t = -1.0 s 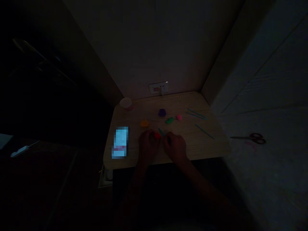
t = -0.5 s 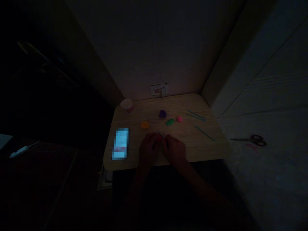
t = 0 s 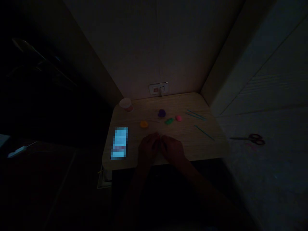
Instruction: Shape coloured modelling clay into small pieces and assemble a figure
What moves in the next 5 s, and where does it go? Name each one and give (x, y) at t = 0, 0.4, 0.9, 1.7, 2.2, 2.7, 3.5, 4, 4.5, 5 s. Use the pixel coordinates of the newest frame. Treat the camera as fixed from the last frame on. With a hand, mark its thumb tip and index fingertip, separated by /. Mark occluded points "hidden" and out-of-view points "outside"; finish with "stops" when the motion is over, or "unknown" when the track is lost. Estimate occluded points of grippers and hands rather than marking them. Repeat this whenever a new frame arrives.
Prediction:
left hand: (157, 141)/(160, 137) (158, 139)/(159, 135) (159, 139)/(155, 133) (158, 139)/(152, 130) (159, 139)/(153, 131) (160, 140)/(153, 131) (159, 140)/(153, 132) (158, 141)/(154, 132) (158, 139)/(160, 136) (157, 140)/(160, 135)
right hand: (161, 142)/(160, 143) (166, 138)/(165, 141) (163, 138)/(163, 145) (160, 137)/(161, 144) (169, 135)/(165, 138) (166, 138)/(164, 138) (164, 140)/(164, 143) (164, 141)/(164, 144) (167, 142)/(165, 137) (162, 143)/(159, 140)

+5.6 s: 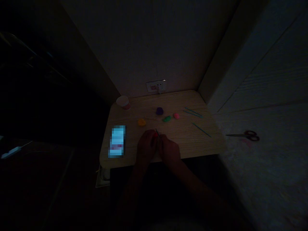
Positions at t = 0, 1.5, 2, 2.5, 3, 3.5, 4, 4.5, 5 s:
left hand: (155, 137)/(158, 133) (156, 138)/(154, 132) stops
right hand: (160, 140)/(159, 140) (162, 137)/(160, 142) (165, 134)/(162, 141) (161, 138)/(160, 143) (160, 139)/(160, 144) (164, 137)/(162, 144) (163, 136)/(163, 142) (162, 137)/(162, 141) (161, 139)/(161, 143)

